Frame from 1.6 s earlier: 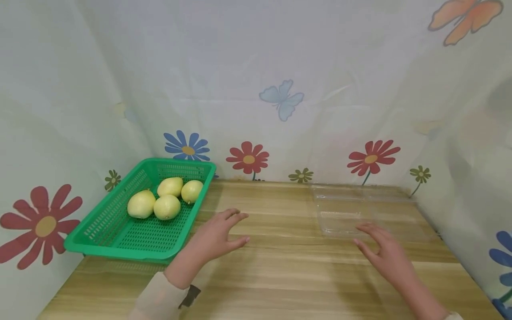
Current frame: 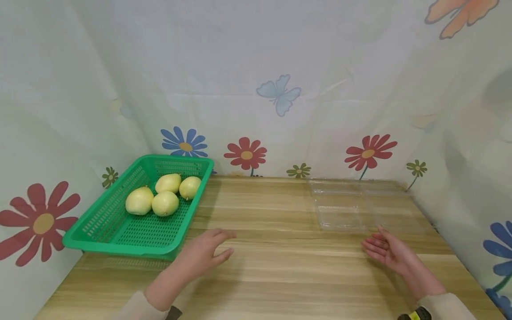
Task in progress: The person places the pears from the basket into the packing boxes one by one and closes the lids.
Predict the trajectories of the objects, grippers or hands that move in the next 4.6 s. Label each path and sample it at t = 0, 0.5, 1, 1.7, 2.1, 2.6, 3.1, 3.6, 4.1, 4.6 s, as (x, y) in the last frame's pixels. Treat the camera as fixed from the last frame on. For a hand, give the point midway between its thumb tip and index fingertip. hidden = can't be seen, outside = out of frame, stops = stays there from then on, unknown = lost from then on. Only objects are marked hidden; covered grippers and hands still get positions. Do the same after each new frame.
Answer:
clear plastic clamshell box: (339, 206) (339, 206) (339, 206) (336, 207) (330, 208) (319, 210) (307, 211) (295, 211) (287, 213) (281, 211)
right hand: (364, 228) (365, 224) (364, 222) (356, 226) (351, 228) (340, 231) (327, 231) (314, 232) (305, 232) (297, 230)

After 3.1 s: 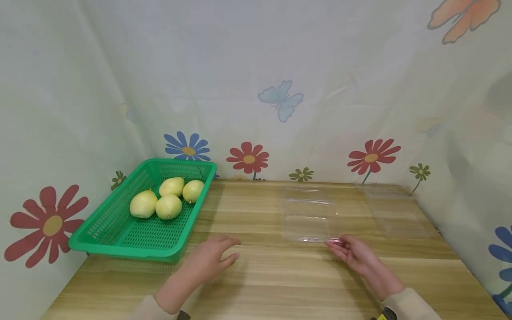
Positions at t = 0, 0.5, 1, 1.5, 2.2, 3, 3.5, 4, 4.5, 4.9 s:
clear plastic clamshell box: (309, 215) (297, 216) (288, 217) (283, 215) (276, 213) stops
left hand: (235, 247) (235, 248) (236, 248) (237, 250) (237, 250) (225, 239) (214, 226) (210, 215) (195, 195) (172, 178)
right hand: (328, 235) (316, 236) (306, 236) (298, 234) (294, 230) stops

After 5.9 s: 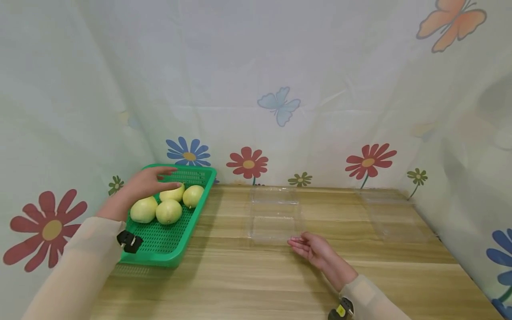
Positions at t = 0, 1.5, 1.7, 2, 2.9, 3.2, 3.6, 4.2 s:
pale yellow pear: (169, 212) (169, 212) (169, 212) (171, 211) (174, 209) (174, 206) (174, 202) (174, 192)
left hand: (176, 177) (170, 196) (171, 198) (174, 201) (177, 201) (175, 197) (174, 194) (176, 183)

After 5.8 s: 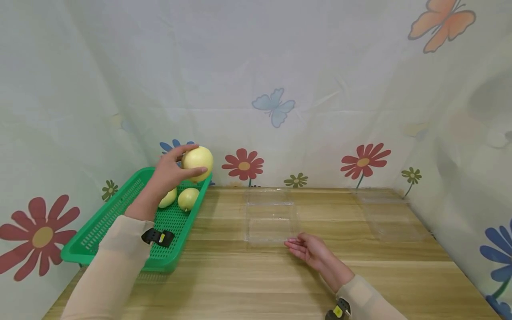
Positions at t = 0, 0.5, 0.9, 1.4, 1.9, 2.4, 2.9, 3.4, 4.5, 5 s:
pale yellow pear: (198, 164) (214, 172) (227, 181) (238, 189) (251, 195) (261, 199) (267, 201) (274, 203) (282, 212) (283, 215)
left hand: (199, 157) (214, 165) (226, 174) (237, 181) (250, 187) (258, 190) (265, 193) (272, 195) (280, 204) (282, 207)

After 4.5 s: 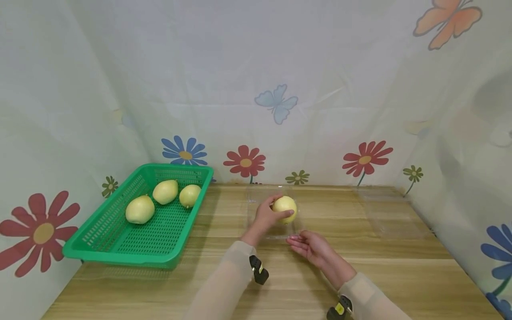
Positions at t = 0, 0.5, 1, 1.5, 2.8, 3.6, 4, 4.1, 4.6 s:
left hand: (282, 202) (284, 204) (285, 208) (286, 211) (286, 211) (283, 209) (272, 202) (271, 200) (266, 193)

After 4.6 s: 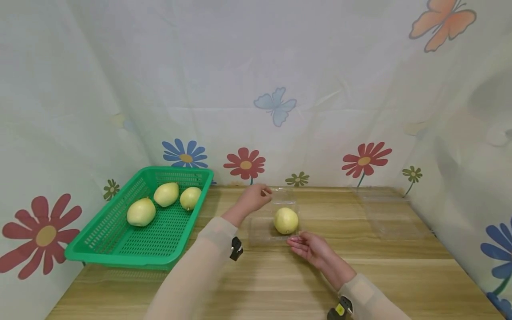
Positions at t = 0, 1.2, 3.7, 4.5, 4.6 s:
left hand: (266, 195) (245, 163) (142, 194) (146, 199) unknown

